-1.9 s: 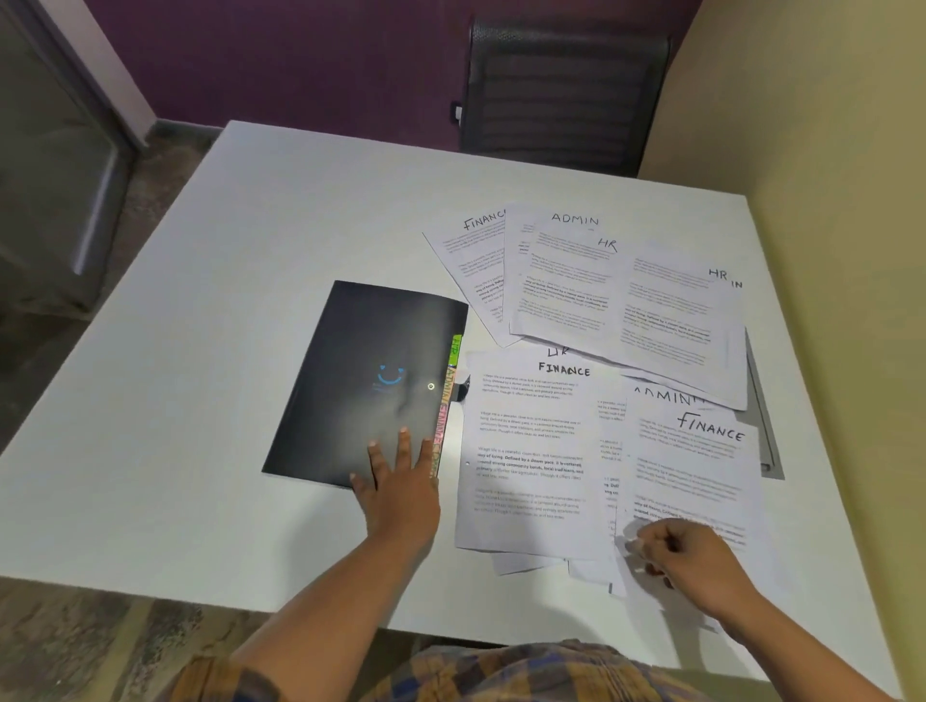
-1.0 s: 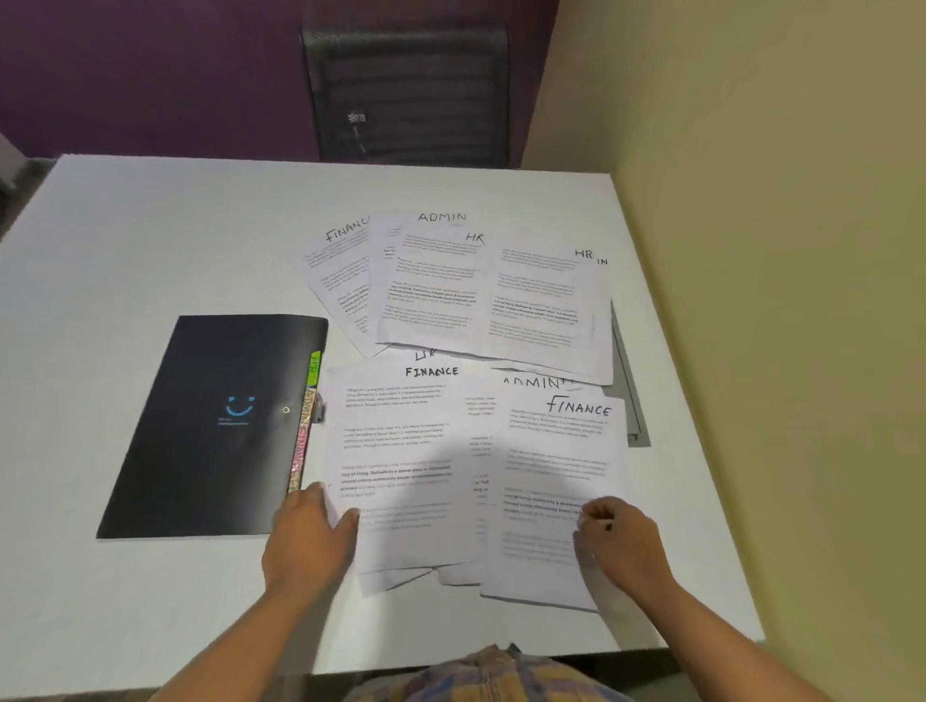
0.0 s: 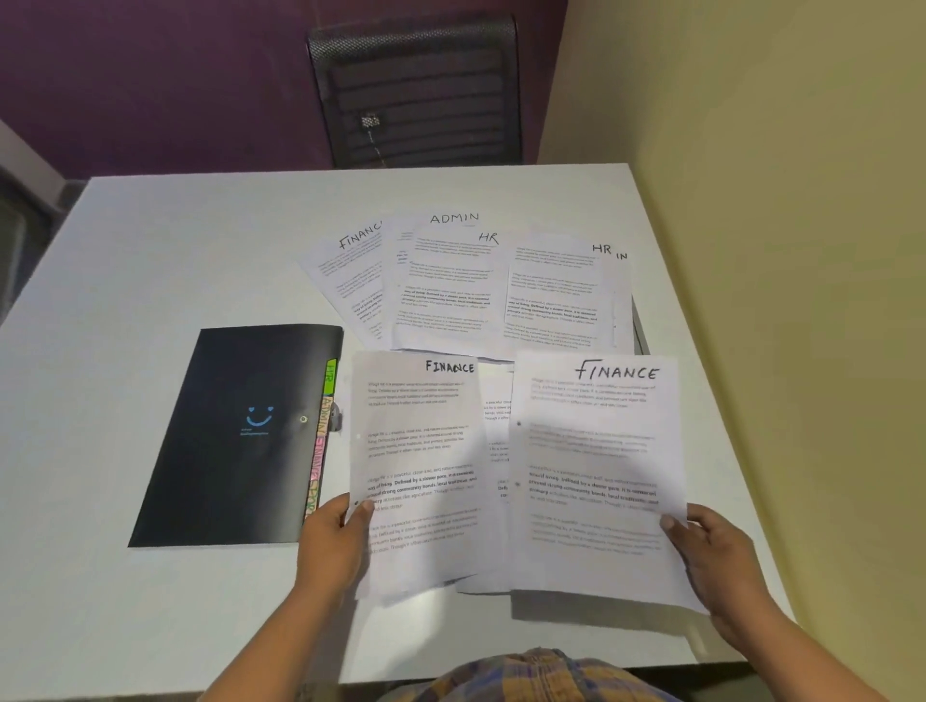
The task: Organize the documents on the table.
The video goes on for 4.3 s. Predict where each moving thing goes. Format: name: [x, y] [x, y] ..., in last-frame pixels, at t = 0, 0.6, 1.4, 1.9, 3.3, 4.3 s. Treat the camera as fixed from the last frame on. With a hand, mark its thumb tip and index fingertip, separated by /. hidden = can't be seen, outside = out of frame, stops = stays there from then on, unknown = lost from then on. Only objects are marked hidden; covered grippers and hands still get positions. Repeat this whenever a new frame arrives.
sheet with bold FINANCE heading: [420, 470] [483, 444] [519, 495] [517, 425] [555, 480] [495, 397]
sheet headed FINANCE: [599, 478] [496, 480] [519, 499] [517, 441] [548, 503] [490, 418]
sheet headed ADMIN: hidden [391, 457] [391, 457] [391, 457] [415, 470] [404, 482]
left hand: [369, 502]/[381, 505] [414, 473]/[440, 476] [445, 482]/[450, 453] [450, 458]/[455, 479] [416, 520]/[400, 468] [424, 398]/[437, 391]
right hand: [663, 515]/[659, 517] [552, 495]/[541, 479] [559, 495]/[553, 470] [563, 471]/[560, 448] [608, 491]/[600, 485] [560, 403]/[549, 416]

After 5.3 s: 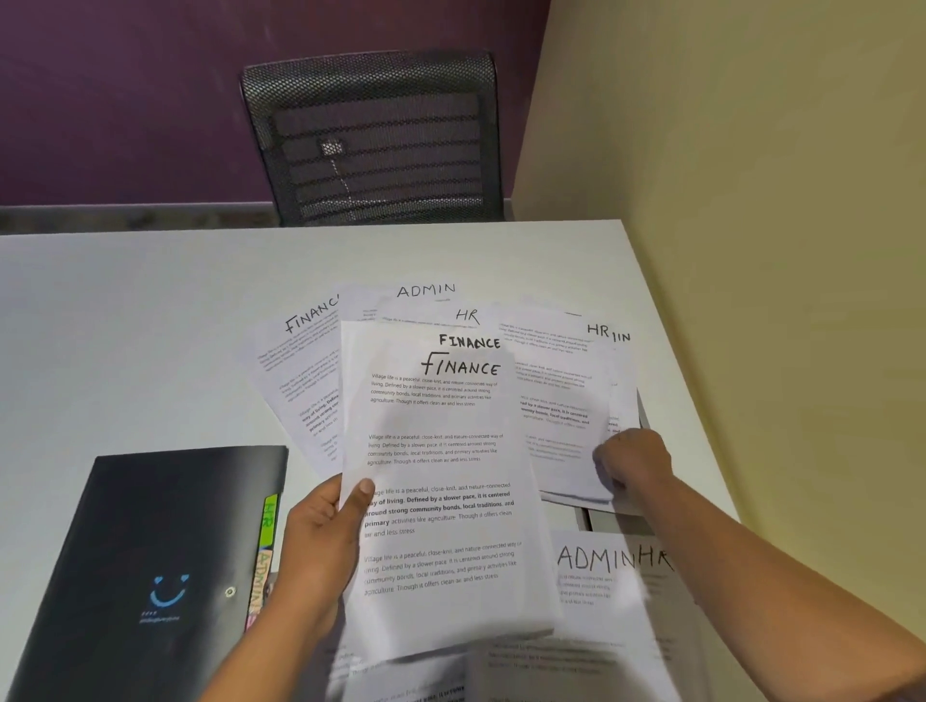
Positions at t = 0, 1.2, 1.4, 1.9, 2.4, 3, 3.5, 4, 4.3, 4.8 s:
sheet with bold FINANCE heading: [437, 470] [440, 478] [437, 482] [441, 485] [441, 494] [437, 486] [459, 510] [447, 506] [452, 500] [453, 525]
sheet headed FINANCE: [441, 496] [445, 504] [443, 510] [448, 513] [448, 523] [444, 512] [468, 533] [451, 530] [456, 526] [464, 579]
sheet headed FINANCE: hidden [560, 397] [560, 397] [560, 397] [560, 397] [546, 391] [536, 394] [626, 345] [731, 293] [516, 673]
sheet headed HR: [553, 402] [557, 416] [544, 410] [544, 410] [544, 410] [517, 394] stops
sheet headed ADMIN: [582, 408] [584, 412] [578, 398] [601, 401] [570, 398] [550, 387] stops
left hand: [371, 483]/[384, 467] [375, 489]/[386, 471] [372, 498]/[382, 478] [376, 499]/[386, 480] [375, 509]/[388, 491] [372, 501]/[382, 484] [395, 529]/[405, 517] [397, 534]/[404, 522] [395, 529]/[401, 516] [398, 601]/[410, 577]
right hand: [604, 455]/[608, 453] [598, 469]/[617, 466] [613, 456]/[611, 446] [641, 423]/[636, 430] [590, 436]/[592, 436] [565, 414]/[565, 416] [586, 435]/[590, 432] [655, 390]/[655, 398] [775, 382]/[762, 390] [592, 635]/[589, 609]

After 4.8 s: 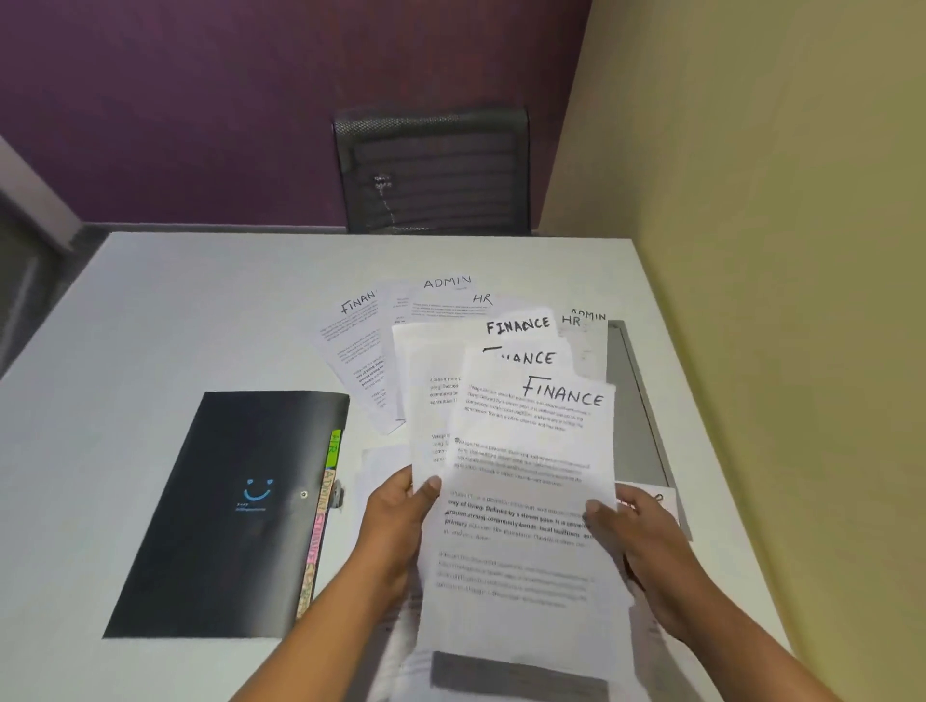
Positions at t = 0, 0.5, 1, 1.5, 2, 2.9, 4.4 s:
sheet with bold FINANCE heading: [485, 427] [489, 441] [511, 477] [532, 450] [524, 520] [511, 493] [528, 434]
sheet headed FINANCE: [492, 466] [498, 488] [514, 510] [531, 472] [524, 523] [511, 496] [528, 436]
sheet headed FINANCE: [528, 514] [511, 524] [523, 551] [532, 495] [525, 533] [510, 499] [530, 428]
sheet headed FINANCE: [368, 353] [368, 353] [368, 353] [368, 353] [368, 353] [368, 353] [393, 355]
left hand: [442, 477]/[451, 466] [427, 499]/[439, 486] [429, 510]/[443, 500] [438, 528]/[449, 515] [448, 535]/[445, 545] [446, 506]/[454, 504] [412, 387]/[373, 381]
right hand: [586, 507]/[585, 494] [570, 536]/[566, 522] [589, 525]/[584, 507] [593, 539]/[592, 526] [563, 539]/[591, 571] [585, 521]/[573, 501] [584, 458]/[578, 446]

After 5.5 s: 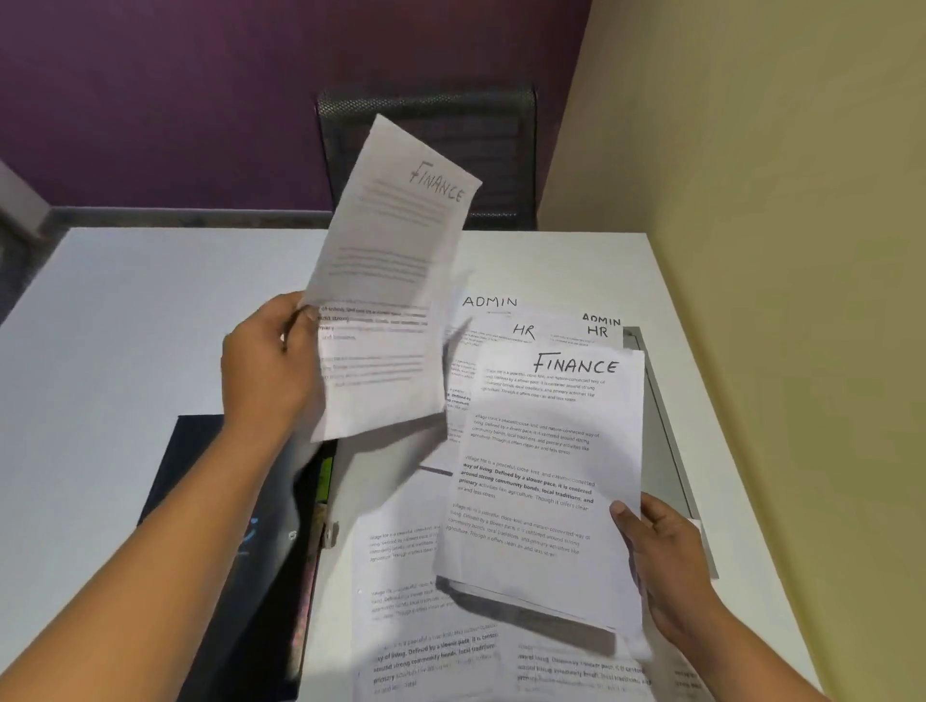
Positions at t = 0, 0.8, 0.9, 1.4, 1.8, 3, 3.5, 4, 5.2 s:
sheet with bold FINANCE heading: [543, 478] [503, 537] [489, 547] [503, 597] [485, 596] [565, 563] [550, 605] [544, 616] [438, 617]
sheet headed FINANCE: [543, 481] [507, 550] [497, 560] [504, 601] [477, 606] [562, 584] [551, 609] [544, 620] [438, 619]
sheet headed FINANCE: [547, 481] [519, 565] [511, 575] [538, 615] [571, 616] [566, 594] [551, 611] [544, 620] [438, 621]
sheet headed FINANCE: [385, 287] [532, 666] [527, 672] [553, 691] [586, 684] [573, 643] [557, 651] [550, 665] [418, 658]
left hand: [306, 309]/[325, 298] [413, 577]/[429, 552] [413, 583]/[417, 557] [423, 614]/[421, 656] [410, 633]/[418, 625] [451, 614]/[467, 616] [464, 624]/[468, 591] [458, 618]/[472, 606] [350, 684]/[360, 688]
right hand: [613, 507]/[604, 492] [607, 554]/[572, 554] [616, 557]/[575, 567] [595, 626]/[588, 612] [638, 636]/[626, 622] [605, 631]/[614, 598] [592, 631]/[609, 610] [578, 633]/[602, 615] [517, 647]/[506, 644]

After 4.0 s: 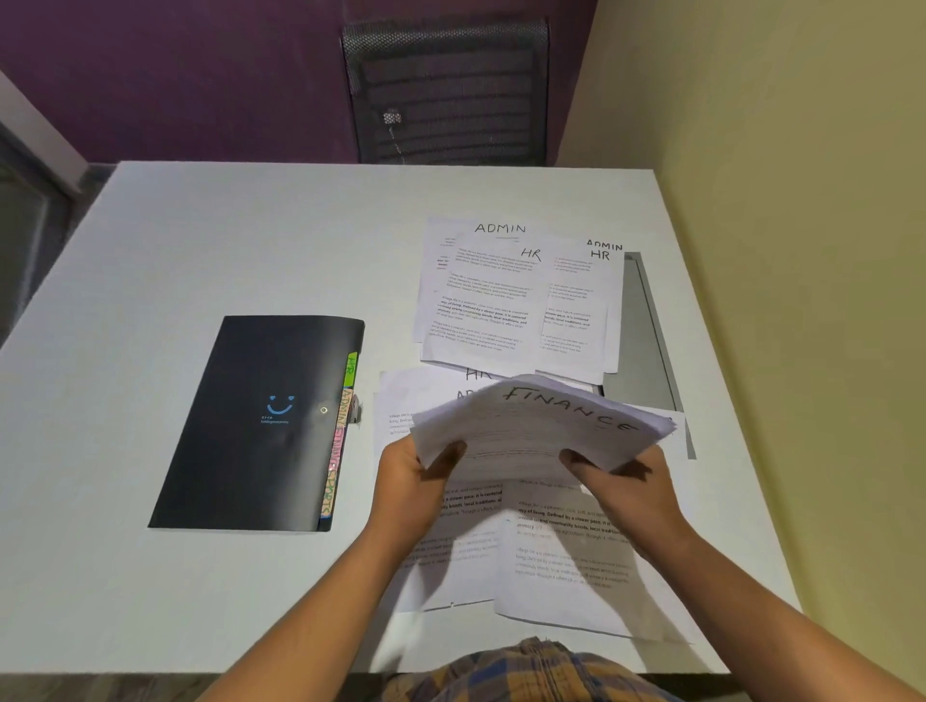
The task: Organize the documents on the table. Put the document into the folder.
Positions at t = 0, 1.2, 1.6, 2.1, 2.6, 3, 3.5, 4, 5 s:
black folder with smiley face: [262, 420] [262, 420] [262, 420] [262, 420] [249, 417] [229, 403] [241, 395] [244, 400] [243, 405]
sheet with bold FINANCE heading: [532, 431] [447, 450] [415, 455] [442, 462] [476, 455] [471, 425] [453, 380] [356, 338] [313, 386]
sheet headed FINANCE: [532, 434] [447, 451] [415, 456] [442, 464] [476, 456] [471, 427] [454, 382] [356, 338] [313, 386]
sheet headed FINANCE: [532, 434] [447, 453] [415, 458] [442, 464] [476, 456] [471, 427] [454, 382] [356, 338] [313, 386]
sheet headed FINANCE: [532, 437] [447, 454] [415, 459] [442, 465] [476, 458] [471, 428] [454, 383] [356, 338] [313, 386]
left hand: [463, 438]/[475, 418] [376, 496]/[383, 502] [340, 506]/[335, 503] [332, 483]/[283, 436] [295, 495]/[317, 424] [289, 447]/[233, 391] [267, 451]/[250, 377] [279, 448]/[258, 379] [305, 445]/[266, 380]
right hand: [560, 449]/[580, 428] [512, 473]/[503, 469] [480, 494]/[468, 487] [501, 506]/[494, 498] [534, 491]/[523, 484] [527, 460]/[516, 455] [510, 420]/[500, 410] [421, 365]/[407, 366] [334, 449]/[334, 423]

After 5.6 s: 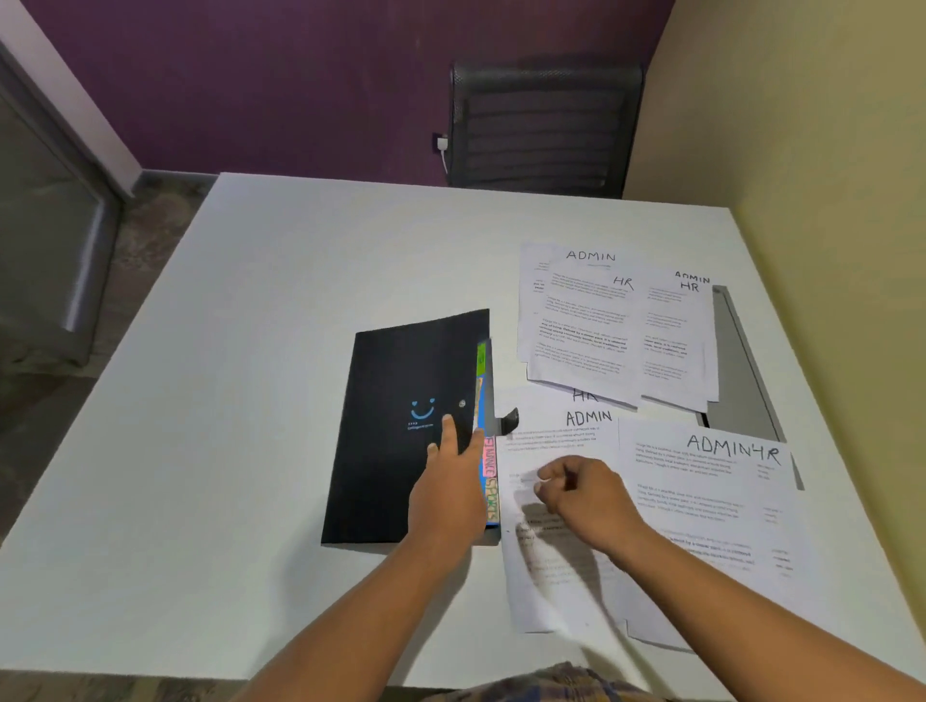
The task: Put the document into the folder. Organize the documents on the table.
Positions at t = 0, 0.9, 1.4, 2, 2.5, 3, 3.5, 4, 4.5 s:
sheet headed ADMIN: [564, 514] [564, 514] [571, 514] [585, 519] [578, 486] [564, 465] [608, 464] [587, 470] [581, 503]
sheet headed ADMIN: [694, 533] [694, 533] [697, 529] [694, 536] [717, 508] [756, 500] [723, 494] [737, 499] [666, 521]
left hand: [480, 494]/[476, 419] [546, 528]/[525, 512] [557, 560]/[519, 535] [541, 530]/[555, 535] [534, 509]/[544, 497] [523, 488]/[529, 476] [577, 487]/[582, 472] [559, 497]/[560, 485] [563, 519]/[568, 505]
right hand: [537, 487]/[537, 481] [747, 576]/[740, 563] [774, 581]/[764, 533] [770, 565]/[787, 569] [796, 523]/[784, 525] [827, 478]/[802, 456] [806, 486]/[770, 467] [826, 482]/[805, 470] [740, 528]/[730, 527]

